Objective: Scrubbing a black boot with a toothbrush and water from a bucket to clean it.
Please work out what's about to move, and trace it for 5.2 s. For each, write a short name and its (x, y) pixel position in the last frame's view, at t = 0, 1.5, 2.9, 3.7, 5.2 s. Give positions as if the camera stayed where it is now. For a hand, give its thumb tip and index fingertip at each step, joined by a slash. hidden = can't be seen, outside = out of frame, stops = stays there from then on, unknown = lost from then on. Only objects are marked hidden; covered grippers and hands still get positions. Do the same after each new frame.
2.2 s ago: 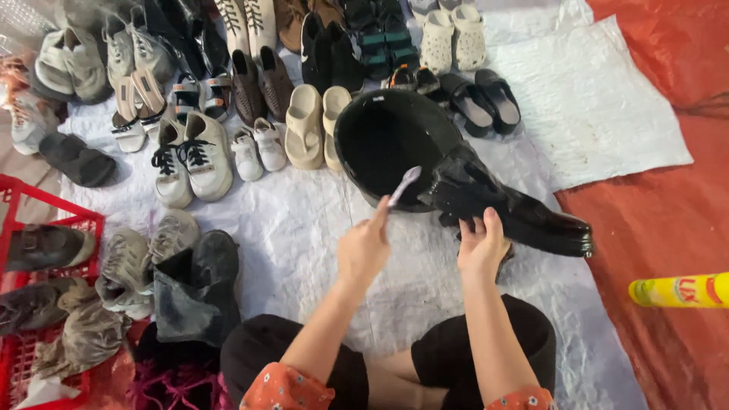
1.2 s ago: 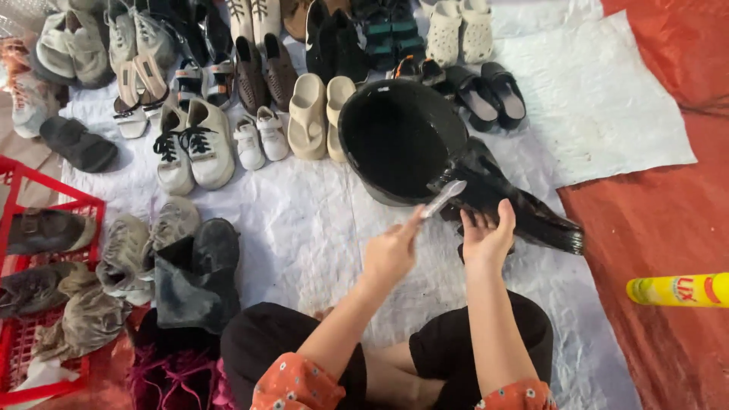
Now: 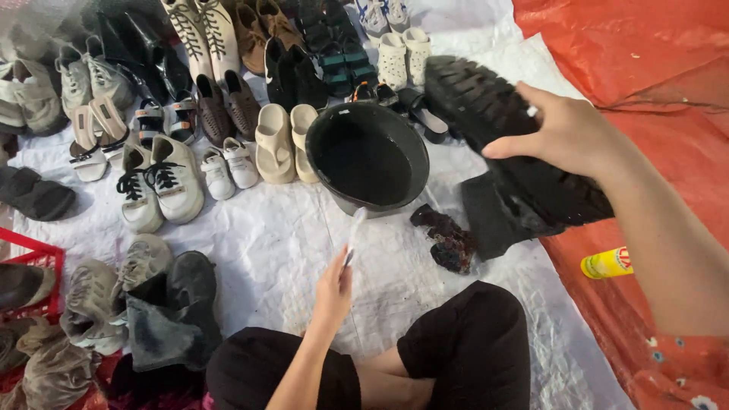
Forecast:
tall glossy black boot: (518, 177) (400, 200) (390, 207) stops
white and lilac toothbrush: (352, 241) (293, 204) (350, 237) (370, 167) (371, 230)
left hand: (350, 271)/(347, 248) (298, 201)/(293, 196) (343, 259)/(347, 242) (358, 170)/(359, 174) (355, 254)/(363, 234)
right hand: (497, 155)/(512, 96) (450, 185)/(450, 193) (444, 192)/(434, 200) (444, 188)/(425, 200) (450, 210)/(429, 209)

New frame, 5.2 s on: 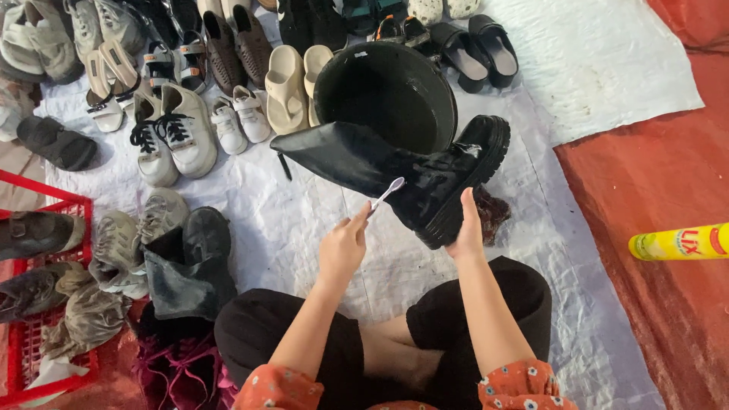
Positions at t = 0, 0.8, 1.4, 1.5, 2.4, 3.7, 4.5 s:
tall glossy black boot: (408, 177) (409, 182) (421, 178) (418, 186) (417, 194) (457, 147) (452, 93)
white and lilac toothbrush: (379, 199) (419, 210) (433, 197) (406, 178) (425, 188) (358, 183) (410, 168)
left hand: (360, 225)/(370, 203) (392, 226)/(415, 205) (406, 223)/(424, 199) (389, 202)/(398, 180) (405, 209)/(415, 189) (342, 218)/(348, 190) (403, 221)/(399, 185)
right hand: (472, 183)/(449, 177) (477, 198)/(456, 192) (483, 197)/(468, 188) (471, 205)/(472, 189) (461, 212)/(470, 192) (520, 154)/(500, 129) (523, 121)/(502, 69)

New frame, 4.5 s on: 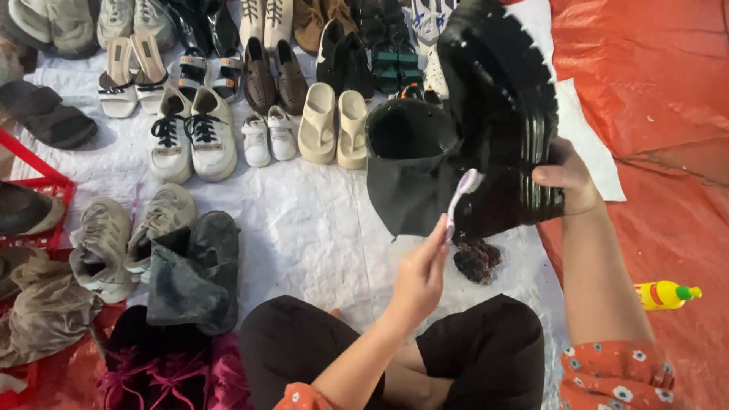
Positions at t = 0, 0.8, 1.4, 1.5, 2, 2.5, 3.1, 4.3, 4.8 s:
tall glossy black boot: (478, 154) (458, 145) (437, 199) (436, 198) (437, 202) (429, 202) (443, 201) (413, 204) (426, 208)
white and lilac toothbrush: (454, 205) (364, 215) (412, 137) (414, 125) (368, 103) (315, 108) (395, 153) (323, 109) (394, 161)
left hand: (442, 248)/(445, 217) (369, 247)/(363, 225) (390, 159)/(399, 135) (399, 133)/(404, 120) (361, 118)/(350, 112) (317, 135)/(305, 128) (387, 149)/(382, 150) (306, 114)/(309, 114) (381, 183)/(388, 162)
right hand: (534, 183)/(518, 144) (512, 136)/(527, 120) (489, 225)/(480, 213) (482, 230)/(473, 216) (473, 235)/(466, 218) (468, 229)/(473, 214) (489, 217)/(479, 198) (467, 230)/(459, 213) (472, 226)/(471, 209)

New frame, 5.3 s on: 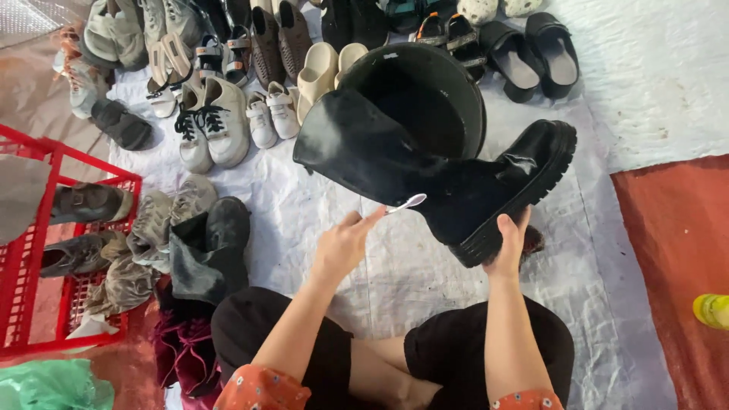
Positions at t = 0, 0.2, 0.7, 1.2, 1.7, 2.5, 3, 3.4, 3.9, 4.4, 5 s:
tall glossy black boot: (442, 187) (445, 190) (447, 197) (447, 194) (448, 196) (455, 196) (465, 204) (454, 202) (457, 204) (477, 205) (456, 139)
white and lilac toothbrush: (393, 210) (344, 178) (422, 196) (437, 194) (421, 201) (308, 200) (402, 201) (458, 248) (452, 228) (344, 181) (278, 216)
left hand: (361, 228)/(385, 210) (331, 216)/(337, 186) (392, 235)/(404, 206) (410, 227)/(429, 194) (386, 239)/(395, 210) (302, 244)/(308, 215) (373, 253)/(375, 231) (416, 278)/(439, 255) (406, 259)/(428, 236) (341, 220)/(340, 179) (281, 220)/(286, 211)
right hand: (495, 211)/(518, 190) (500, 211)/(520, 188) (501, 223)/(523, 192) (506, 226)/(516, 192) (506, 230)/(519, 197) (535, 225)/(521, 201) (522, 243)/(540, 205) (511, 230)/(538, 201) (515, 244)/(543, 213) (533, 241)/(562, 212) (515, 151)/(535, 105)

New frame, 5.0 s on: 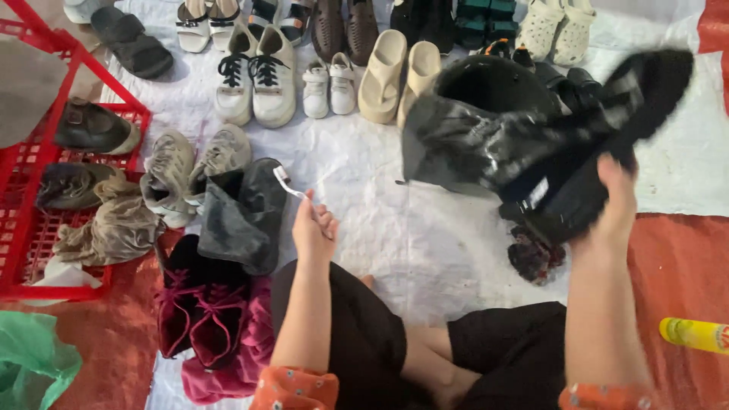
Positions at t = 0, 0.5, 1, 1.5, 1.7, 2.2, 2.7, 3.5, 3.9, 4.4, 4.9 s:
tall glossy black boot: (541, 154) (456, 88) (512, 117) (529, 188) (543, 194) (529, 200) (536, 209) (537, 231) (528, 217) (515, 214) (496, 210)
white and lilac toothbrush: (301, 196) (320, 197) (427, 179) (510, 171) (468, 134) (488, 159) (429, 117) (477, 129) (465, 129) (457, 138) (453, 149)
left hand: (305, 201)/(308, 193) (322, 200)/(328, 191) (419, 199)/(423, 192) (484, 183)/(470, 188) (450, 157)/(446, 164) (470, 177)/(460, 186) (422, 148)/(422, 152) (464, 129)/(464, 131) (441, 153)/(448, 131) (437, 161)/(444, 142) (432, 169)/(441, 153)
right hand: (608, 170)/(612, 141) (520, 65)/outside (570, 75)/(563, 30) (599, 126)/(579, 99) (606, 143)/(585, 114) (562, 166)/(550, 115) (568, 176)/(564, 119) (584, 214)/(645, 166) (563, 203)/(602, 172) (563, 206)/(566, 183) (536, 196)/(541, 181)

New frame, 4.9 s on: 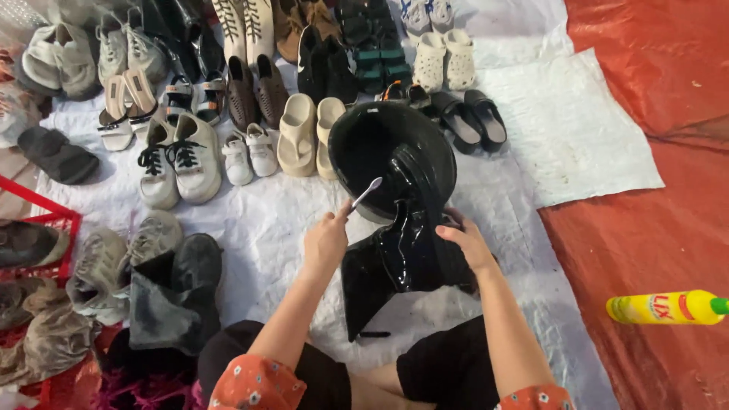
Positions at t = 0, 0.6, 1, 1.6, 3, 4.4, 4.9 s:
white and lilac toothbrush: (359, 199) (405, 200) (400, 189) (397, 170) (400, 190) (396, 188) (394, 184)
left hand: (344, 220)/(349, 204) (376, 218)/(396, 194) (377, 211)/(390, 189) (376, 197)/(388, 175) (377, 212)/(391, 188) (379, 220)/(387, 191) (373, 215)/(385, 187)
right hand: (435, 227)/(444, 210) (436, 227)/(442, 211) (435, 221)/(442, 207) (433, 214)/(441, 205) (431, 223)/(439, 209) (459, 237)/(475, 229) (457, 239)/(470, 237)

